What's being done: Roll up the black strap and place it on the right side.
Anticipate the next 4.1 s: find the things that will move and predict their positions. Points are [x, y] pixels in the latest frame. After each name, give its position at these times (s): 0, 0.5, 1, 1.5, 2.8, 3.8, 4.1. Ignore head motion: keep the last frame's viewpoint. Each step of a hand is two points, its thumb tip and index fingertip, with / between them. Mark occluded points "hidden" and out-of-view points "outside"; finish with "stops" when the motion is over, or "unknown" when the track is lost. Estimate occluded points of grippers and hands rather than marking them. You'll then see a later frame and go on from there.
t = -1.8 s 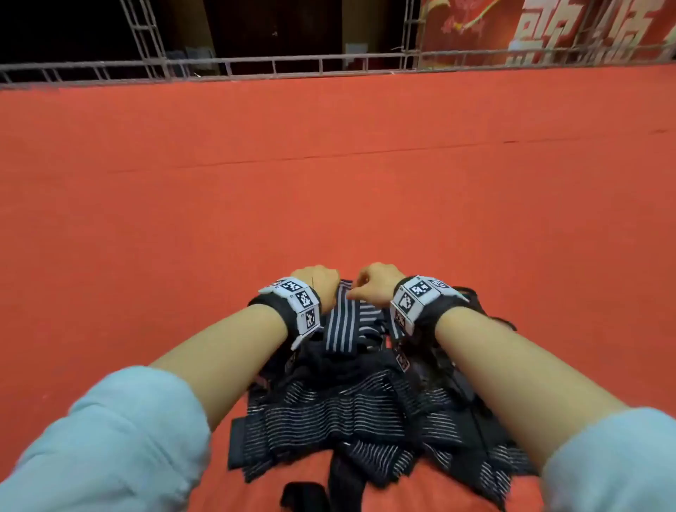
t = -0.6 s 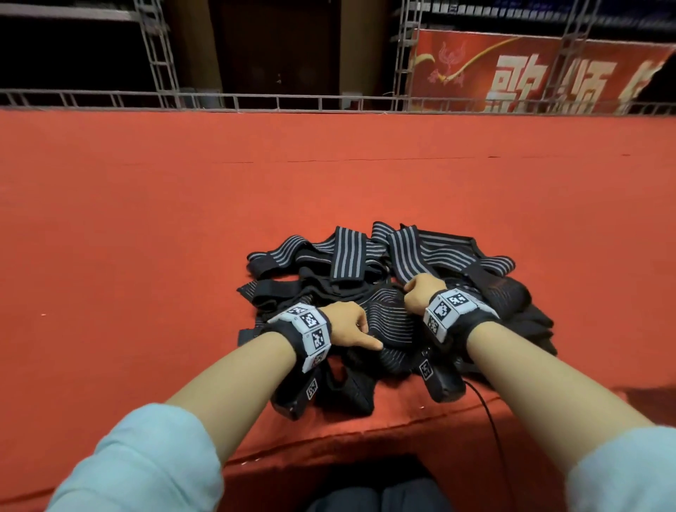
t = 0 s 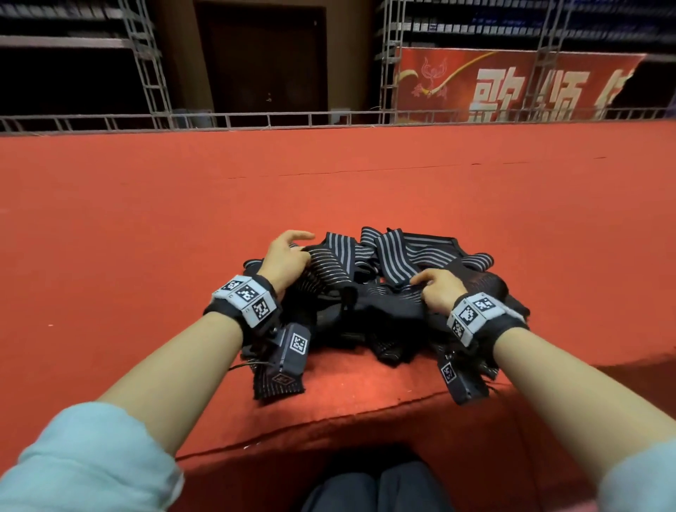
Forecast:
black strap with thin white stripes: [336, 279] [329, 281] [329, 302] [358, 257] [186, 262] [304, 339] [299, 346]
left hand: [303, 264]/[316, 242] [322, 273]/[337, 235] [331, 238]/[338, 248] [311, 331]/[317, 332] [178, 172]/[178, 193] [289, 333]/[296, 326] [292, 340]/[302, 329]
right hand: [426, 292]/[410, 283] [349, 243]/[340, 263] [343, 256]/[336, 249] [411, 170]/[408, 168] [297, 307]/[279, 307] [319, 329]/[317, 333] [310, 335]/[306, 346]

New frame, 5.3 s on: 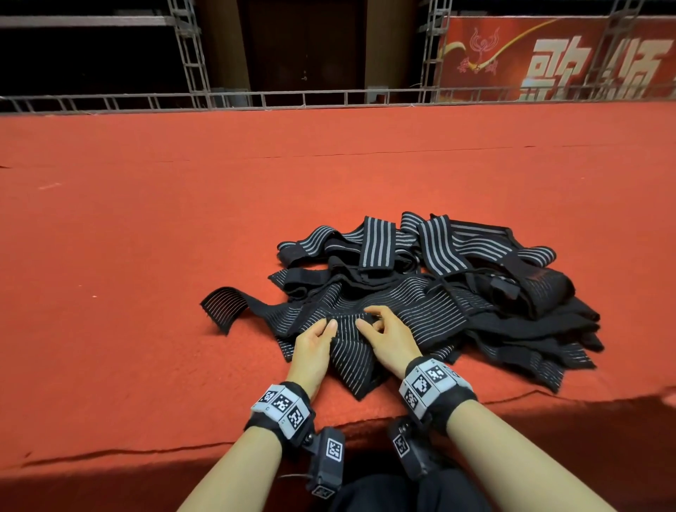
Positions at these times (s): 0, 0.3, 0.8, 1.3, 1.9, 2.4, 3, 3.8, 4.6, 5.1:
black strap with thin white stripes: [348, 342] [348, 345] [361, 253] [368, 354] [366, 406] [365, 409] [363, 409] [363, 408] [370, 402] [367, 396]
left hand: [336, 319]/[347, 326] [328, 308]/[335, 330] [358, 166]/[336, 130] [349, 180]/[362, 194] [363, 325]/[368, 338] [355, 334]/[365, 333] [363, 346]/[358, 316] [352, 336]/[361, 339] [361, 339]/[369, 342] [353, 347]/[356, 329]
right hand: [357, 321]/[363, 314] [359, 318]/[358, 320] [387, 87]/[382, 96] [401, 182]/[391, 200] [385, 328]/[384, 335] [388, 347]/[373, 332] [380, 352]/[378, 326] [382, 341]/[373, 335] [389, 357]/[387, 345] [379, 340]/[372, 347]

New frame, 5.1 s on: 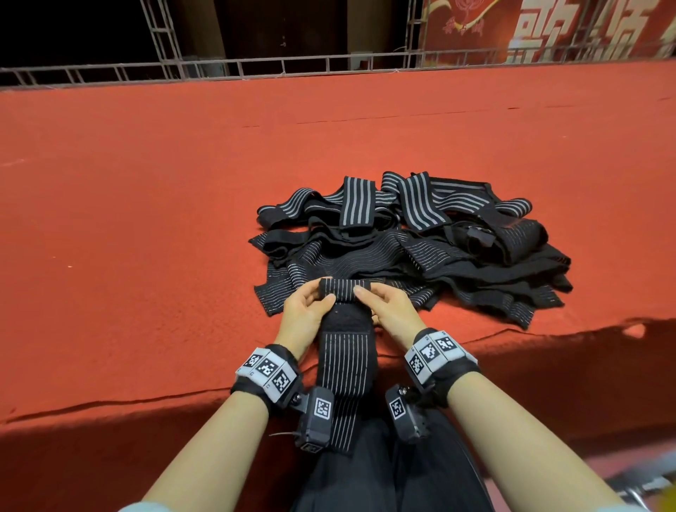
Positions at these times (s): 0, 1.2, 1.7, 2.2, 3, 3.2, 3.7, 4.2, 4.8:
black strap with thin white stripes: [346, 343] [349, 337] [353, 333] [346, 329] [343, 322] [345, 319] [347, 319] [346, 317] [348, 304]
left hand: [332, 298]/[334, 281] [330, 294]/[328, 273] [343, 299]/[345, 286] [339, 290]/[325, 273] [341, 313]/[325, 275] [348, 321]/[320, 274] [347, 286]/[333, 275] [338, 301]/[325, 278] [346, 299]/[335, 282]
right hand: [357, 290]/[350, 298] [363, 282]/[349, 291] [365, 306]/[363, 287] [363, 294]/[351, 283] [355, 297]/[356, 285] [360, 292]/[359, 283] [359, 311]/[367, 292] [365, 287]/[357, 279] [356, 295]/[355, 286]

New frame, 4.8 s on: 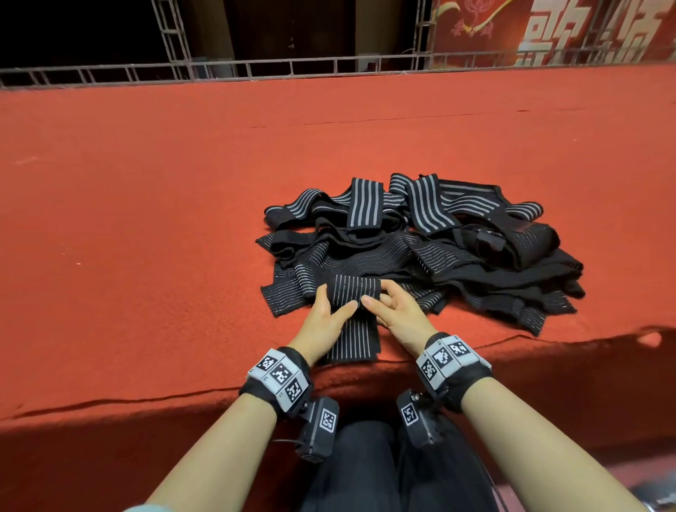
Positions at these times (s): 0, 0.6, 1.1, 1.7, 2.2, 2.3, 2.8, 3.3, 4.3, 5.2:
black strap with thin white stripes: [355, 306] [357, 306] [361, 298] [360, 301] [359, 304] [360, 303] [361, 308] [350, 299] [367, 299] [617, 240]
left hand: [353, 300]/[342, 283] [363, 301]/[343, 284] [341, 299]/[348, 311] [353, 308]/[354, 307] [356, 310]/[354, 303] [355, 309]/[351, 306] [347, 287]/[355, 299] [341, 299]/[337, 286] [358, 297]/[359, 286] [598, 241]/[592, 233]
right hand: [363, 297]/[362, 287] [366, 296]/[364, 286] [377, 288]/[371, 276] [372, 291]/[367, 280] [365, 303]/[371, 286] [366, 305]/[373, 286] [366, 319]/[359, 286] [368, 293]/[363, 282] [381, 297]/[375, 281] [624, 242]/[609, 234]

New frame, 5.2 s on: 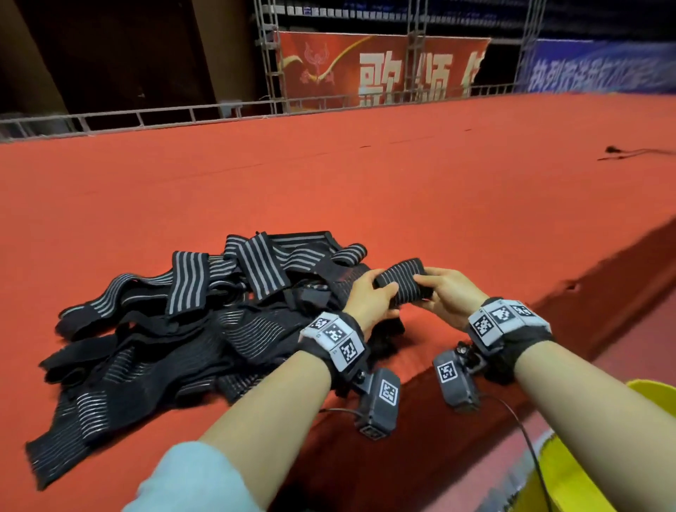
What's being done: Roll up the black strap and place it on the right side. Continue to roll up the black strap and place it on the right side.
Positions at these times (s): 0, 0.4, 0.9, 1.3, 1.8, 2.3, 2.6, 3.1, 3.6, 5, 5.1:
black strap with thin white stripes: [402, 282] [434, 295] [439, 300] [442, 299] [442, 303] [441, 306] [446, 303] stops
black strap with thin white stripes: [254, 333] [254, 333] [254, 333] [254, 333] [254, 333] [254, 333] [254, 333] [254, 333] [232, 347] [248, 323] [244, 329]
left hand: [392, 283]/[390, 274] [429, 293]/[423, 304] [430, 295]/[413, 289] [431, 296]/[425, 299] [438, 294]/[423, 311] [440, 298]/[400, 299] [420, 279]/[402, 277] [262, 302]/[269, 305] [219, 356]/[227, 344] [221, 341]/[228, 340] [220, 330]/[218, 337]
right hand: [411, 279]/[400, 275] [446, 291]/[439, 280] [448, 295]/[441, 282] [445, 290]/[446, 293] [444, 291]/[449, 299] [445, 291]/[458, 302] [449, 263]/[464, 271] [318, 299]/[321, 306] [275, 356]/[264, 336] [332, 300]/[334, 287] [333, 284]/[331, 285]

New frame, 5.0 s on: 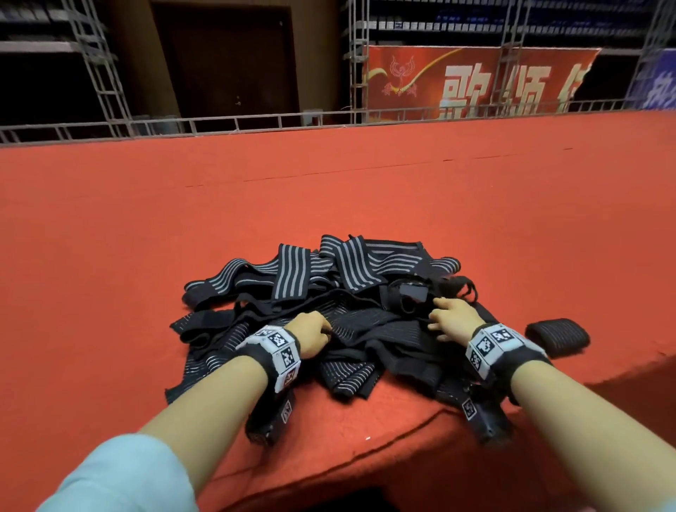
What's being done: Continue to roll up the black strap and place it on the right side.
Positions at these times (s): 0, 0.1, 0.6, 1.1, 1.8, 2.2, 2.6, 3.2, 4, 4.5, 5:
black strap with thin white stripes: [357, 322] [360, 328] [285, 279] [301, 350] [382, 370] [328, 378] [215, 287] [212, 288] [159, 296] [130, 287] [181, 293]
black strap with wide grey stripes: hidden hidden hidden hidden hidden [379, 345] [372, 322] [371, 345] [298, 312] [328, 272] [318, 277]
left hand: [324, 335]/[328, 335] [328, 325]/[323, 331] [192, 226]/[202, 235] [229, 331]/[231, 303] [360, 327]/[367, 324] [327, 331]/[342, 320] [145, 249]/[149, 230] [109, 249]/[124, 232] [66, 276]/[77, 257] [12, 312]/[2, 287] [183, 273]/[194, 273]
right hand: [431, 313]/[431, 301] [438, 297]/[433, 297] [435, 307]/[448, 304] [427, 283]/[422, 291] [416, 320]/[407, 309] [354, 309]/[371, 320] [377, 287]/[385, 297] [330, 303]/[368, 306] [306, 300]/[294, 291] [332, 256]/[328, 256] [325, 261]/[308, 256]

